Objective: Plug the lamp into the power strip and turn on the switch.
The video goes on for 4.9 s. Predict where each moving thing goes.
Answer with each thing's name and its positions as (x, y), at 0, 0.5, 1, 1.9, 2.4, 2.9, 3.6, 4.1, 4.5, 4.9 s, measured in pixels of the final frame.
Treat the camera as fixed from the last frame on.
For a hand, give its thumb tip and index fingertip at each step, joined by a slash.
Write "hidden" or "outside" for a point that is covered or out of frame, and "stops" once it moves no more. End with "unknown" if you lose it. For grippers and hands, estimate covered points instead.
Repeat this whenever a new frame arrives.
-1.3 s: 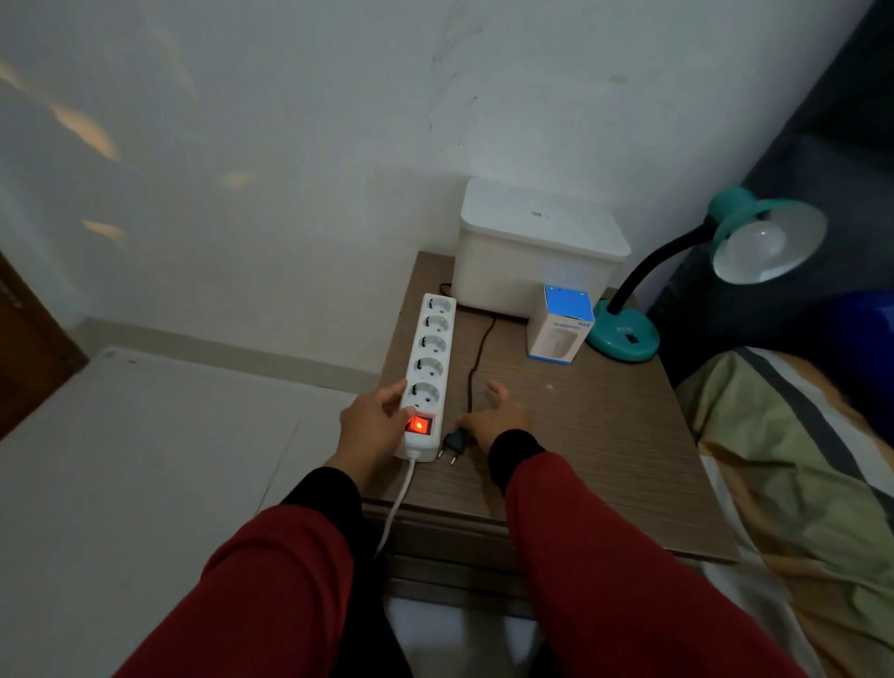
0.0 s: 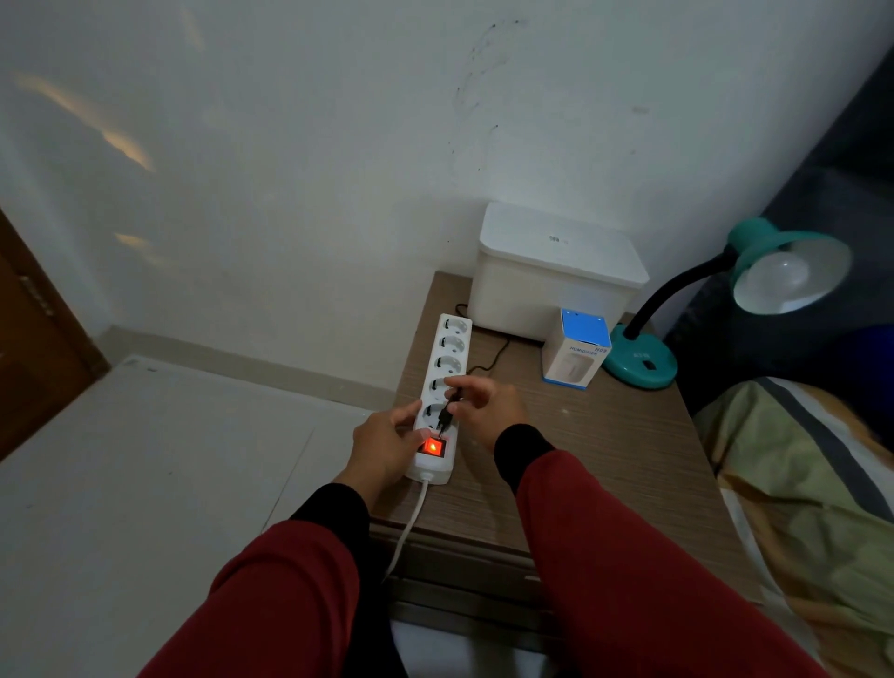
left hand: (429, 430)/(420, 398) (424, 425)/(422, 392) (424, 424)/(424, 394) (422, 423)/(420, 393) (424, 398)/(399, 394) (508, 313)/(490, 304) (649, 345)/(630, 335) (638, 377)/(631, 357) (631, 379)/(628, 362) (631, 382)/(625, 371)
right hand: (453, 405)/(445, 380) (449, 395)/(447, 379) (443, 401)/(442, 386) (437, 416)/(431, 400) (483, 386)/(488, 369) (581, 333)/(596, 316) (677, 365)/(683, 360) (651, 398)/(655, 380) (657, 382)/(650, 368) (656, 383)/(650, 364)

